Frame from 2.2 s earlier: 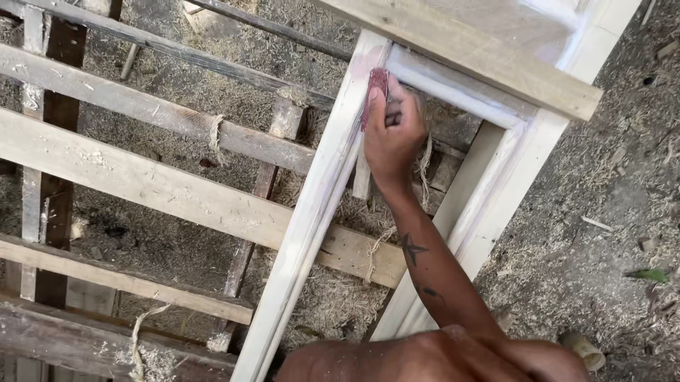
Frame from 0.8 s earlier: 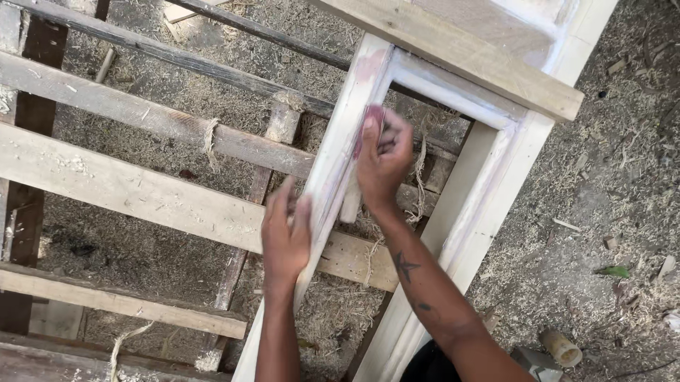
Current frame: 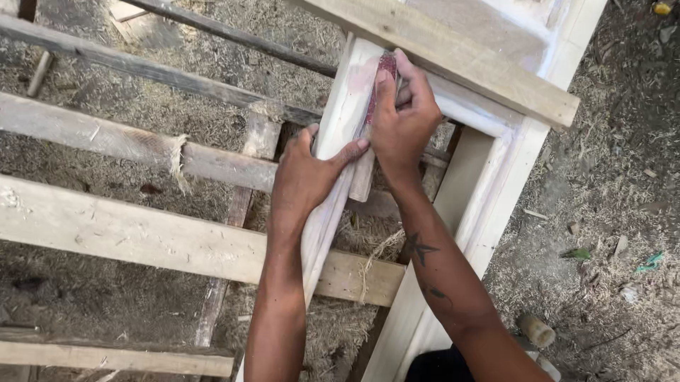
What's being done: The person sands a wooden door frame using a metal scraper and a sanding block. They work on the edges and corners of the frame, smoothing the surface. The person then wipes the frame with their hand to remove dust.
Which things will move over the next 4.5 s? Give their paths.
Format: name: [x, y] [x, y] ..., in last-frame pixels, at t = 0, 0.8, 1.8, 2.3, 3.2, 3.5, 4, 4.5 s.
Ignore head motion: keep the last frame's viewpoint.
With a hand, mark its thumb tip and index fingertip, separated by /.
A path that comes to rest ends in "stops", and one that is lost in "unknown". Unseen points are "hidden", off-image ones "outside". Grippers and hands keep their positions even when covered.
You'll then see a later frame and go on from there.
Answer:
red sandpaper piece: [381, 87] [327, 142] [389, 82] [358, 150] [364, 162] [365, 161] [399, 115] [391, 82]
short flat wooden stick: [372, 133] [340, 179] [357, 186] [366, 190] [372, 200] [373, 199] hidden hidden
left hand: [367, 146]/[314, 131] [317, 130]/[321, 127] [327, 126]/[329, 121] [338, 134]/[329, 103] [361, 155]/[355, 115] [359, 153]/[354, 115] [355, 135]/[349, 103] [336, 122]/[344, 117]
right hand: [386, 81]/[399, 60] [334, 157]/[344, 122] [375, 111]/[399, 70] [375, 177]/[373, 129] [360, 192]/[370, 144] [365, 195]/[373, 147] [384, 144]/[399, 112] [376, 122]/[400, 81]

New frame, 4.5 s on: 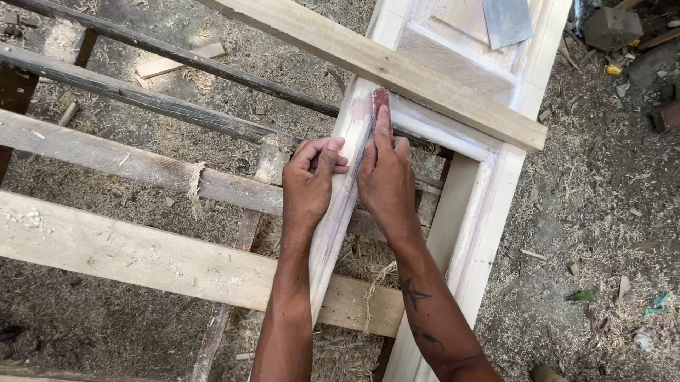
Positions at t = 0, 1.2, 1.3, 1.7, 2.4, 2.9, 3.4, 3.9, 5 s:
red sandpaper piece: [380, 111] [374, 124] [373, 127] [370, 114] [365, 143] [362, 149] [372, 121] [369, 113] [360, 132]
left hand: [335, 144]/[342, 141] [329, 142]/[317, 142] [333, 146]/[320, 148] [327, 141]/[322, 161] [330, 142]/[314, 160] [330, 135]/[314, 153] [329, 138]/[317, 158] [326, 143]/[317, 163] [325, 137]/[312, 154]
right hand: [369, 144]/[388, 112] [367, 151]/[382, 118] [367, 145]/[380, 113] [359, 153]/[372, 121] [358, 164]/[375, 131] [352, 167]/[368, 136] [362, 154]/[376, 122] [362, 148]/[370, 118] [350, 146]/[372, 116]

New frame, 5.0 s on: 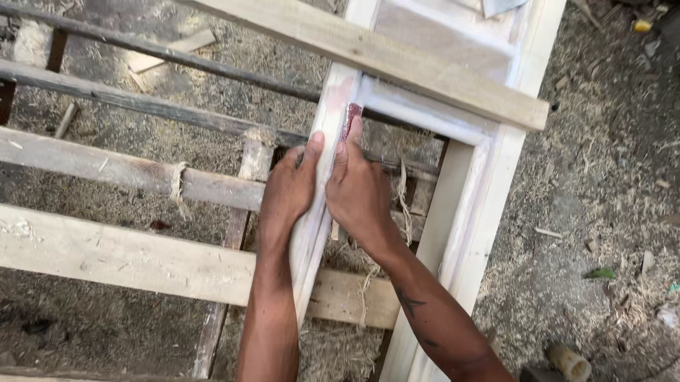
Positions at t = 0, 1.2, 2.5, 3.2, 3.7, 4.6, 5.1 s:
red sandpaper piece: [352, 123] [347, 123] [351, 89] [337, 91] [347, 85] [339, 91] [335, 104]
left hand: [314, 131]/[307, 146] [303, 130]/[307, 145] [302, 136]/[307, 156] [295, 136]/[310, 160] [303, 138]/[304, 159] [300, 143]/[306, 166] [298, 142]/[301, 161]
right hand: [341, 140]/[365, 105] [338, 150]/[361, 106] [343, 127]/[354, 81] [331, 132]/[341, 85] [342, 124]/[349, 104] [346, 126]/[340, 89] [356, 124]/[338, 91]

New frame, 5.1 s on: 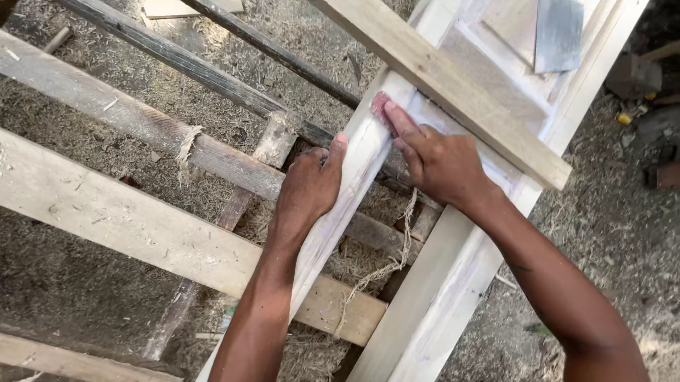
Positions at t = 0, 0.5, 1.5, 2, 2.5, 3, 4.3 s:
red sandpaper piece: [385, 110] [368, 137] [361, 170] [381, 133] [383, 119] [383, 130] [368, 141]
left hand: [337, 138]/[323, 156] [330, 143]/[323, 158] [327, 132]/[335, 152] [332, 132]/[336, 154] [340, 137]/[339, 153] [345, 130]/[336, 155] [338, 132]/[333, 146]
right hand: [399, 135]/[391, 100] [384, 164]/[373, 145] [361, 200]/[369, 163] [388, 161]/[390, 133] [390, 147]/[393, 122] [385, 148]/[389, 123] [383, 134]/[382, 116]

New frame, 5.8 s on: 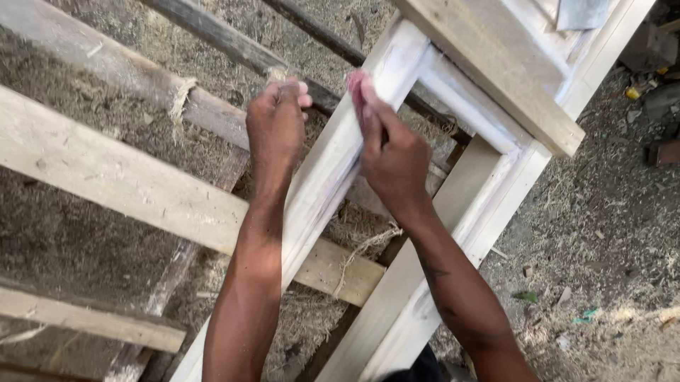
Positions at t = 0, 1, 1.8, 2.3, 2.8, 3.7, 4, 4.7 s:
red sandpaper piece: [359, 92] [365, 145] [355, 155] [352, 145] [358, 148] [358, 152] [359, 147] [393, 138]
short flat wooden stick: hidden [351, 185] [344, 191] [349, 183] [352, 172] [353, 191] [355, 181] [374, 173]
left hand: [292, 84]/[305, 88] [343, 112]/[328, 103] [353, 132]/[346, 118] [347, 134]/[347, 123] [359, 140]/[356, 127] [366, 146]/[355, 142] [365, 141]/[359, 136] [342, 115]/[338, 110]
right hand: [364, 127]/[363, 104] [369, 151]/[380, 132] [354, 162]/[362, 136] [380, 151]/[369, 123] [367, 153]/[367, 125] [383, 161]/[354, 130] [374, 153]/[352, 136] [391, 143]/[394, 130]

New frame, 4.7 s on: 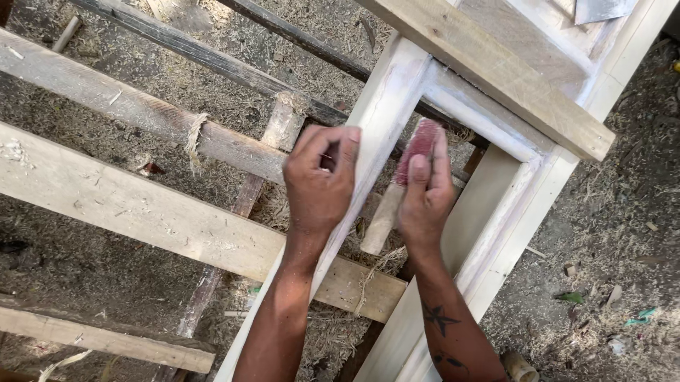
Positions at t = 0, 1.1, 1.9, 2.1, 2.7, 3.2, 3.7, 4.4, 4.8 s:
red sandpaper piece: [418, 152] [409, 120] [452, 130] [518, 119] [400, 154] [380, 165] [382, 162] [383, 157] [385, 151]
short flat wooden stick: [401, 188] [389, 156] [418, 160] [407, 163] [305, 86] [325, 101] [347, 86] [338, 77] [328, 83]
left hand: [363, 136]/[359, 130] [373, 139]/[354, 126] [407, 190]/[390, 180] [387, 186]/[379, 185] [323, 125]/[318, 148] [340, 135]/[334, 145] [376, 152]/[348, 142] [375, 147]/[347, 136] [370, 146]/[350, 136]
right hand: [416, 158]/[419, 141] [407, 132]/[429, 104] [461, 137]/[452, 126] [516, 125]/[505, 125] [407, 136]/[400, 152] [391, 142]/[389, 164] [394, 141]/[383, 157] [401, 128]/[390, 144] [403, 127]/[392, 145]

